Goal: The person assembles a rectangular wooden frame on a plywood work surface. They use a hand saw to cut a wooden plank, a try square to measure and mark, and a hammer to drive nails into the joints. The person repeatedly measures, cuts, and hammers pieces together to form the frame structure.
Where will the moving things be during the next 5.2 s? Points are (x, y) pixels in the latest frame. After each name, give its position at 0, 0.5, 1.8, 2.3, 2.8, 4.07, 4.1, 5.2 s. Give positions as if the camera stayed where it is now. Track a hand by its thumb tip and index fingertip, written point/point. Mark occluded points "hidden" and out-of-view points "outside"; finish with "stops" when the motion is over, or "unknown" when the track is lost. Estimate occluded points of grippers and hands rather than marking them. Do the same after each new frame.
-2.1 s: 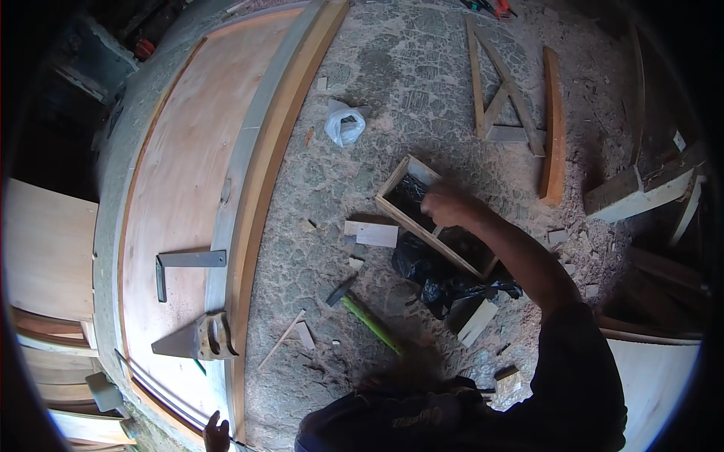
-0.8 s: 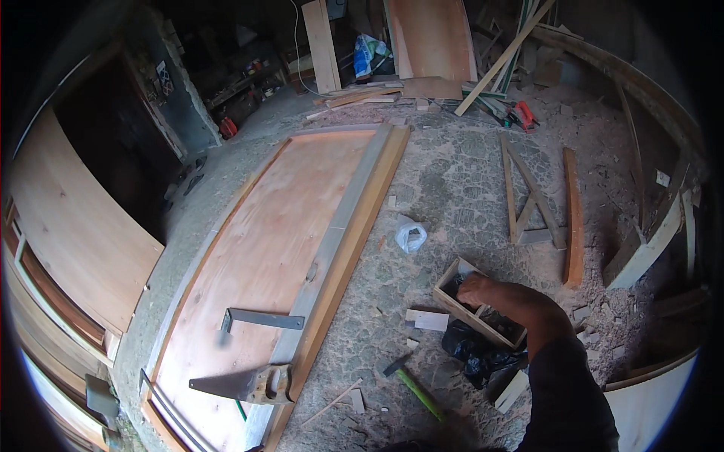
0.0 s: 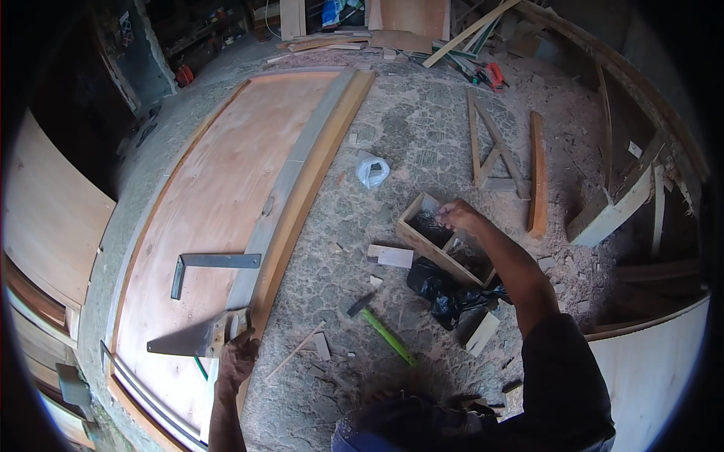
handful of small nails: (439, 218) (378, 277) (307, 333) (310, 339) (312, 339) (320, 339) stops
left hand: (257, 340)/(258, 330) (300, 315)/(329, 294) (267, 340)/(291, 299) (267, 341)/(289, 301) (268, 341)/(295, 300) (277, 340)/(300, 302) (277, 341)/(300, 302) (289, 335)/(304, 311)
right hand: (438, 218)/(441, 220) (381, 281)/(380, 283) (321, 341)/(319, 334) (339, 317)/(331, 310) (323, 322)/(320, 317) (332, 332)/(332, 323) (331, 332)/(331, 324) (439, 207)/(436, 199)

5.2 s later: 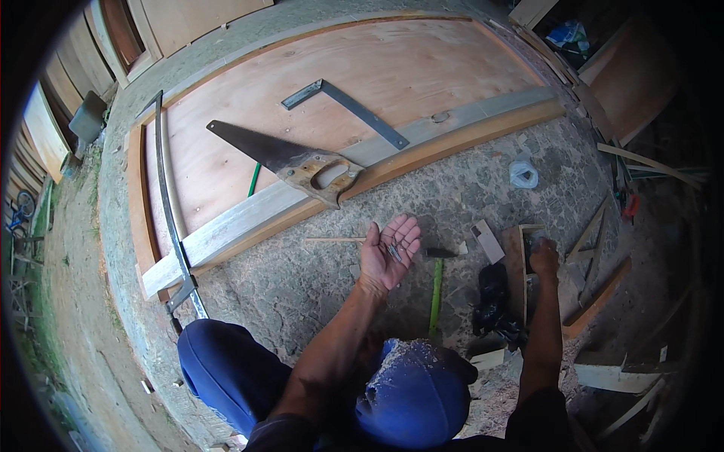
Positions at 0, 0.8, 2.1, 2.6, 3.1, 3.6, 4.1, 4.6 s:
hammer with green handle: (437, 289) (437, 289) (437, 289) (358, 267) (255, 233) (185, 254) stops
handful of small nails: (395, 252) (378, 229) hidden hidden hidden hidden hidden hidden
left hand: (372, 221)/(408, 216) (353, 208)/(370, 205) (163, 258)/(165, 252) (156, 248)/(159, 244) (162, 252)/(164, 255) (172, 258)/(174, 261) stops
right hand: (540, 245)/(543, 238) (376, 216)/(372, 210) (426, 199)/(431, 188) (455, 271)/(467, 264) (277, 245)/(281, 228) (189, 272)/(192, 245) (180, 269)/(185, 246) (184, 266)/(187, 244)

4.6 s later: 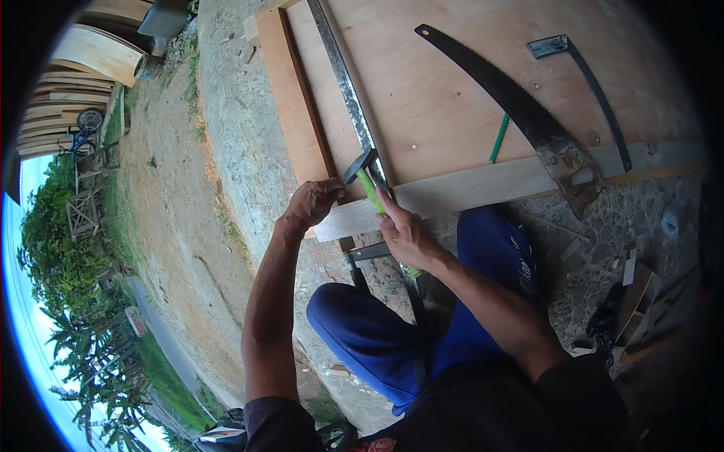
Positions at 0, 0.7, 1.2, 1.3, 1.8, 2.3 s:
hammer with green handle: (378, 205) (378, 204) (385, 191) (378, 204) (387, 197) (385, 161)
left hand: (340, 193)/(343, 189) (337, 195)/(338, 192) (337, 195)/(337, 192) (338, 196)/(337, 194) (341, 193)/(328, 185) (337, 192)/(327, 189)
right hand: (382, 219)/(383, 187) (383, 214)/(383, 186) (384, 207)/(387, 173) (381, 213)/(379, 181) (389, 207)/(385, 178) (394, 184)/(385, 154)

